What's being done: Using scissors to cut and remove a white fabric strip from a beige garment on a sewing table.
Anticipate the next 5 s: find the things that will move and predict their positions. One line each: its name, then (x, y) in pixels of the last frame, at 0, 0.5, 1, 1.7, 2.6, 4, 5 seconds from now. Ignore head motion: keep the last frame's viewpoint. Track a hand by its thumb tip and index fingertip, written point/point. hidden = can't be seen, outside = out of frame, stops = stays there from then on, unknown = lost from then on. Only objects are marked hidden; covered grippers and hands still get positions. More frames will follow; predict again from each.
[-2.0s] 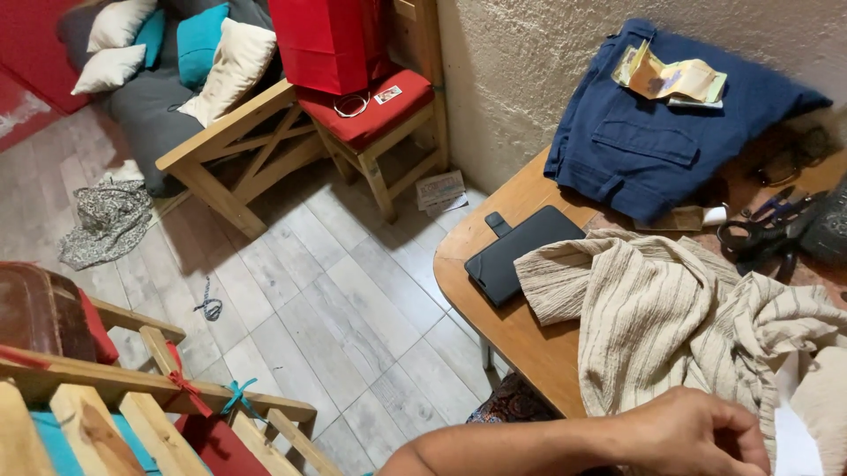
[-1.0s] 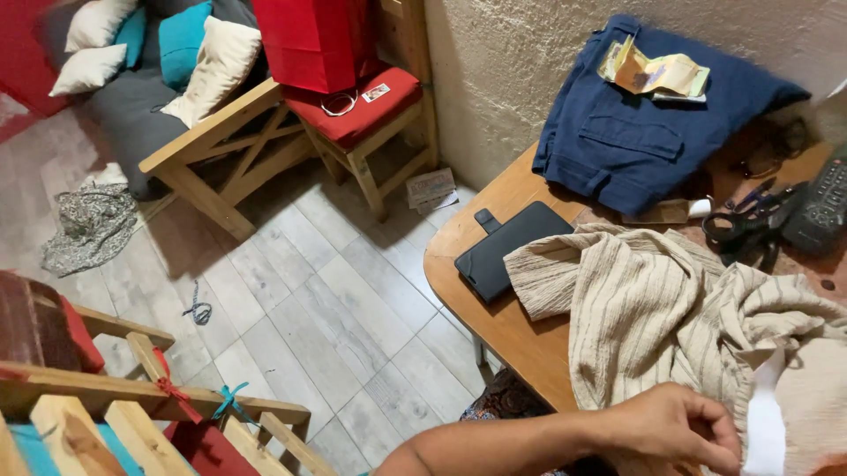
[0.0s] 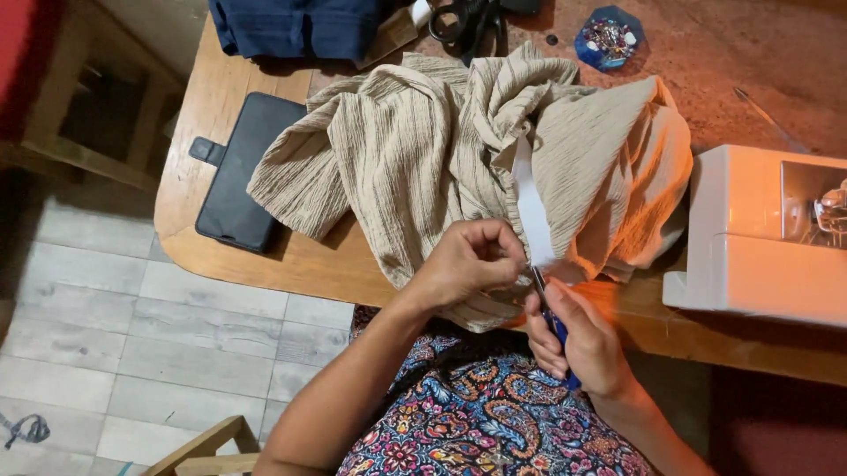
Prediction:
blue-handled thread snips: (555, 323) (558, 327) (558, 326) (556, 324) (555, 323) (559, 319) (564, 303)
right hand: (550, 289)/(528, 314) (553, 293)/(532, 318) (552, 291)/(533, 318) (549, 288)/(534, 316) (550, 287)/(530, 316) (556, 282)/(530, 307) (567, 256)/(536, 278)

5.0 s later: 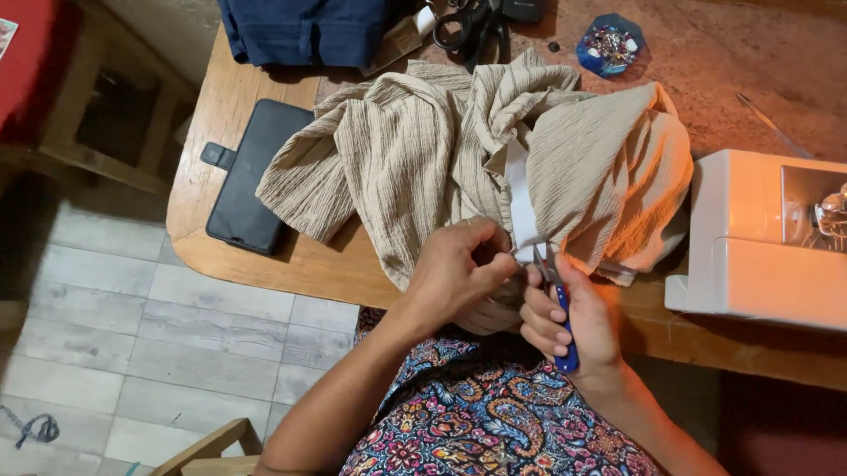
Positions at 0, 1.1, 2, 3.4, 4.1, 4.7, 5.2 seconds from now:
blue-handled thread snips: (560, 303) (557, 302) (535, 307) stops
left hand: (510, 259)/(505, 256) (506, 259)/(497, 258) (504, 254)/(497, 259) (512, 257)/(503, 264) (508, 260)/(499, 265) (508, 262)/(498, 269) (515, 265)/(501, 276)
right hand: (562, 256)/(532, 278) (561, 256)/(533, 280) (534, 263)/(508, 289) (531, 263)/(510, 286) (533, 267)/(512, 292) stops

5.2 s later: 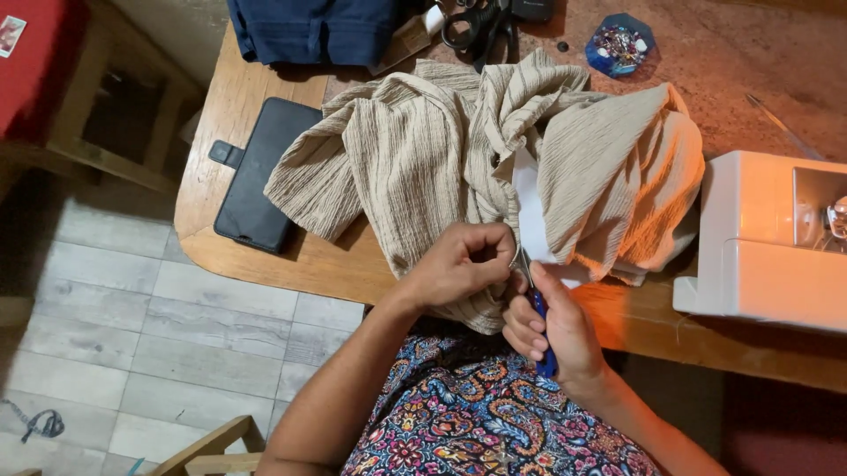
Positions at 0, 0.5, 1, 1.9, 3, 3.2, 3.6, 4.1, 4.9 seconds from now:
blue-handled thread snips: (539, 305) (536, 303) (549, 294) (555, 294) (546, 296) (546, 296) (553, 289) (553, 285) (539, 292)
left hand: (521, 265)/(507, 275) (518, 265)/(506, 274) (527, 246)/(506, 242) (525, 241)/(527, 249) (521, 251)/(516, 266) (522, 251)/(516, 267) (525, 242)/(514, 252) (528, 228)/(518, 216) (517, 234)/(517, 241)
right hand: (540, 268)/(519, 292) (535, 265)/(516, 289) (548, 254)/(533, 280) (560, 252)/(535, 276) (546, 254)/(521, 278) (547, 254)/(524, 277) (555, 243)/(535, 270) (555, 243)/(542, 271) (544, 248)/(519, 273)

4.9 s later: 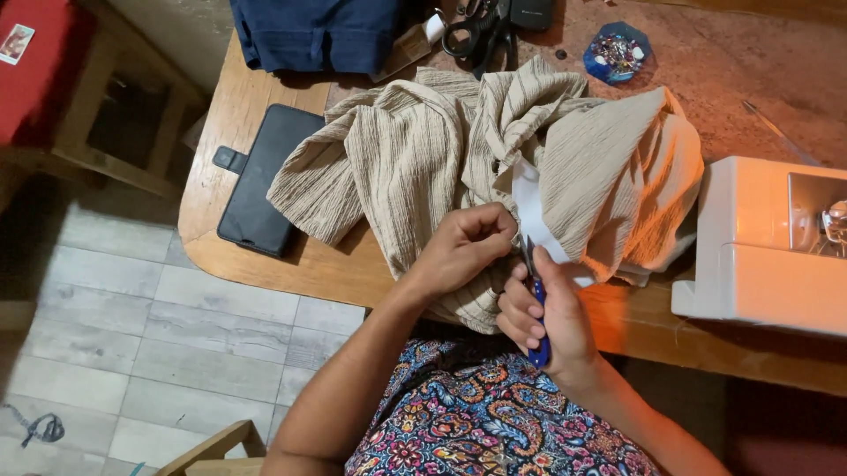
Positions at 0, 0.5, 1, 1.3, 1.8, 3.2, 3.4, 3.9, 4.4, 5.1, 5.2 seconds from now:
beige ribbed garment with white elastic: (488, 182) (486, 183) (487, 185) (488, 184) (489, 182) (491, 181) (491, 179) (491, 178) (498, 194) (507, 215) (511, 216)
blue-handled thread snips: (537, 295) (547, 300) (555, 296) (555, 294) (553, 292) (549, 276) (555, 272) (577, 313) (657, 279) (680, 226) (618, 242)
left hand: (516, 238)/(515, 245) (517, 247)/(515, 254) (527, 246)/(524, 250) (518, 245)/(516, 249) (525, 247)/(526, 251) (520, 226)/(511, 215) (509, 223)/(513, 221) (513, 210)/(507, 212) (495, 200)/(479, 193) (594, 120)/(590, 90) (621, 125)/(561, 142)
right hand: (543, 251)/(518, 277) (559, 267)/(519, 292) (545, 252)/(514, 278) (543, 250)/(514, 275) (541, 247)/(513, 272) (542, 237)/(520, 258) (550, 231)/(525, 250) (583, 294)/(547, 304) (618, 277)/(627, 258) (555, 213)/(698, 174) (567, 206)/(661, 184)

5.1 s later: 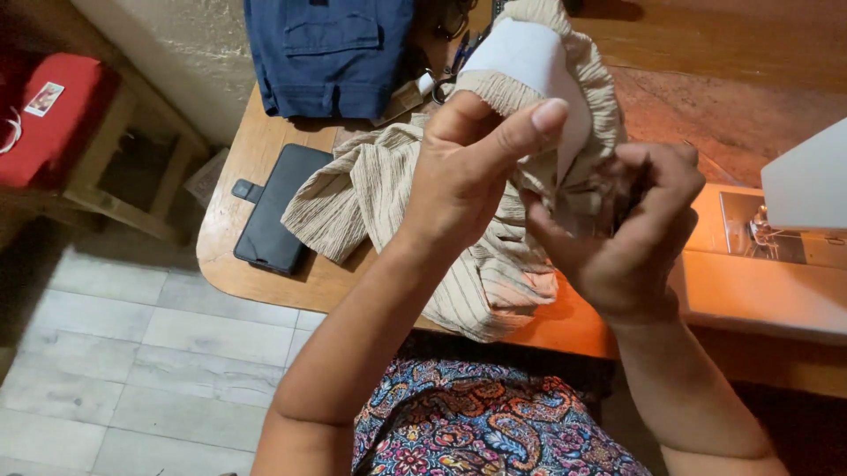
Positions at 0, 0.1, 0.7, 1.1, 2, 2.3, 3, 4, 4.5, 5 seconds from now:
beige ribbed garment with white elastic: (496, 198) (499, 199) (487, 204) (487, 206) (497, 210) (501, 206) (483, 213) (476, 203) stops
blue-handled thread snips: (625, 205) (582, 222) (581, 222) (619, 259) (699, 171) (768, 151) (568, 318) (554, 262) (536, 302) (517, 292)
left hand: (550, 117)/(548, 102) (567, 119)/(531, 135) (466, 139)/(450, 116) (466, 215)/(459, 197) (547, 121)/(534, 104) (481, 165)/(490, 134) (403, 213)/(408, 205) (481, 234)/(461, 226) (454, 242)/(443, 243) (448, 258)/(445, 258)
right hand: (534, 204)/(631, 164) (542, 198)/(607, 174) (543, 218)/(552, 207) (559, 262)/(579, 244) (654, 147)/(652, 142) (722, 125)/(709, 144) (538, 302)/(541, 285) (509, 253)/(517, 238) (496, 304)/(503, 283) (475, 287)/(481, 263)

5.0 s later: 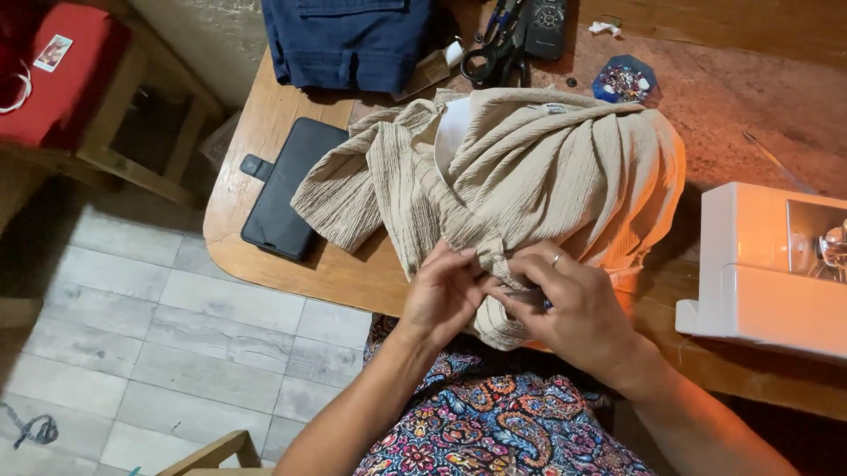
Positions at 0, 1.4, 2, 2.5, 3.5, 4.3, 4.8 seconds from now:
blue-handled thread snips: (543, 301) (547, 313) (557, 307) (555, 307) (557, 264) (579, 92) (610, 46)
left hand: (467, 255)/(464, 255) (494, 270)/(484, 271) (497, 278)/(492, 276) (499, 284)/(492, 285) (457, 261)/(453, 265) (443, 126)/(438, 132) (484, 39)/(486, 32)
right hand: (496, 292)/(505, 267) (519, 280)/(514, 320) (516, 275)/(521, 319) (517, 277)/(526, 312) (517, 275)/(524, 265) (559, 104)/(578, 95) (581, 66)/(579, 33)

